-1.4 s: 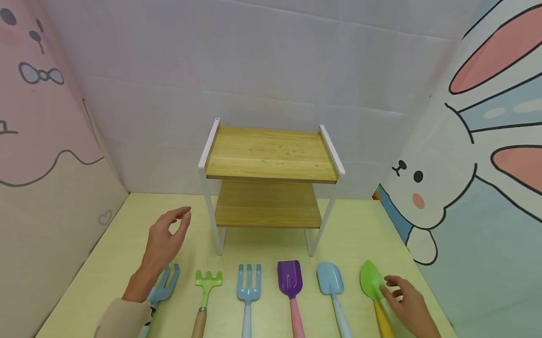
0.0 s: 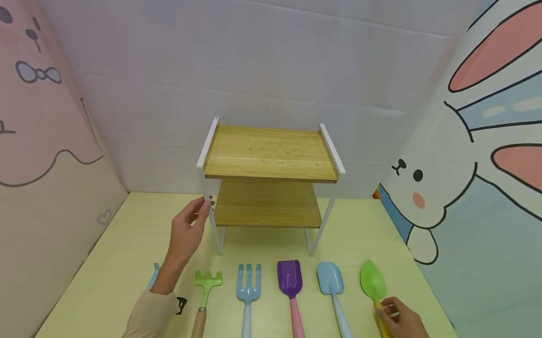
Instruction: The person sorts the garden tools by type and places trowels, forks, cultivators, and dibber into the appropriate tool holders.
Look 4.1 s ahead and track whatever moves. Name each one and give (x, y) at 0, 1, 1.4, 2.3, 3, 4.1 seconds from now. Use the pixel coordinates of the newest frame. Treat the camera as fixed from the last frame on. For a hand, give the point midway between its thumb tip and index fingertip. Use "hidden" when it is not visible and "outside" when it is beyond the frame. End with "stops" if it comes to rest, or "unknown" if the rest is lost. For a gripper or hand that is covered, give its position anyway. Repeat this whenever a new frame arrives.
green trowel with yellow handle: (376, 300) (375, 300) (376, 300) (372, 291) (363, 283) (342, 268)
right hand: (377, 309) (375, 310) (377, 311) (370, 300) (361, 291) (340, 278)

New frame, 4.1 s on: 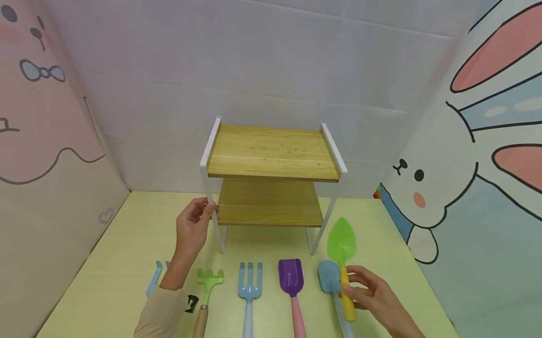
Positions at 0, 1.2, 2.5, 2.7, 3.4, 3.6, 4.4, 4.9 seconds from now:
green trowel with yellow handle: (343, 267) (321, 248) (303, 223) (300, 220) (288, 213) (286, 210) (276, 203) (269, 201)
right hand: (341, 276) (320, 260) (303, 233) (300, 231) (287, 219) (284, 218) (274, 209) (267, 207)

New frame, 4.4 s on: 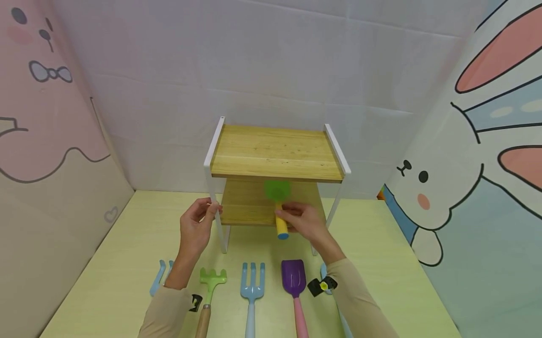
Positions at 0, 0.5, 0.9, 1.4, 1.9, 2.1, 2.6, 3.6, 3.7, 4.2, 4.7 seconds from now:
green trowel with yellow handle: (279, 204) (272, 202) (265, 201) (259, 201) (253, 200) (250, 200) (247, 197) (244, 195) stops
right hand: (277, 210) (270, 207) (263, 206) (257, 206) (250, 204) (246, 203) (244, 201) (242, 195) (242, 195) (244, 195) (252, 200)

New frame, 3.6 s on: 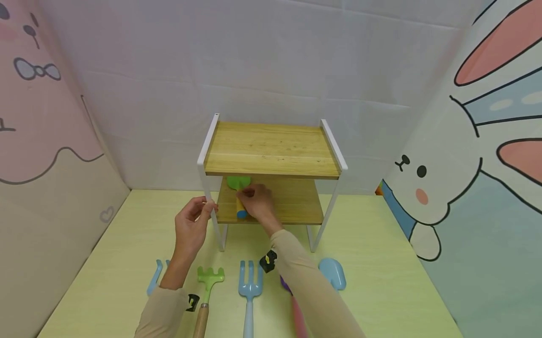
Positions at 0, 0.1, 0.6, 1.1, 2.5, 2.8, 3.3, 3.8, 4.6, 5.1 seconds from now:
right hand: (238, 193) (238, 193) (240, 193) (248, 197) (261, 222) (265, 228) (274, 238) (283, 247) (298, 262) (310, 270)

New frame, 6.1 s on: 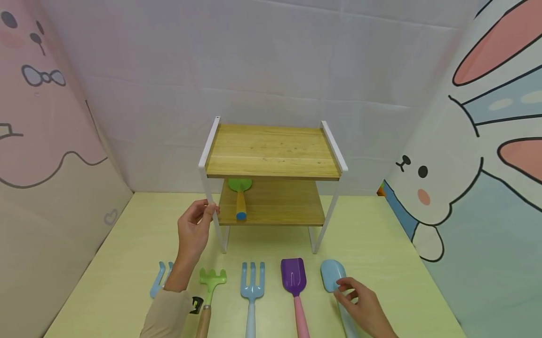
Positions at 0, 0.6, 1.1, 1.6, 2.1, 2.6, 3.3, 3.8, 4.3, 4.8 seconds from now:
light blue trowel: (337, 293) (337, 293) (337, 293) (338, 295) (337, 296) (335, 296) (333, 291) (329, 287) (326, 283) (320, 275)
right hand: (333, 288) (338, 299) (338, 304) (338, 308) (336, 307) (334, 307) (331, 301) (328, 299) (323, 294) (318, 286)

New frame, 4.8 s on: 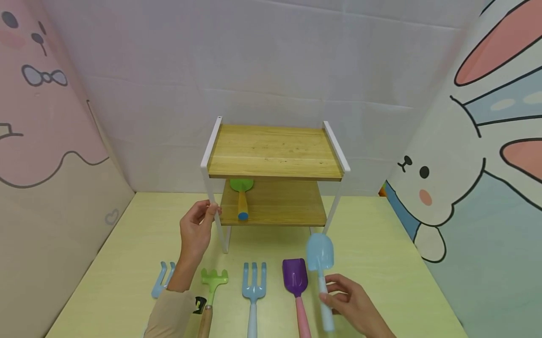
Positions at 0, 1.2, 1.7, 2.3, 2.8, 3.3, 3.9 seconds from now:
light blue trowel: (322, 277) (317, 252) (313, 240) (308, 228) (303, 218) (298, 212) (292, 207)
right hand: (320, 287) (315, 263) (310, 252) (306, 239) (301, 227) (297, 220) (289, 215)

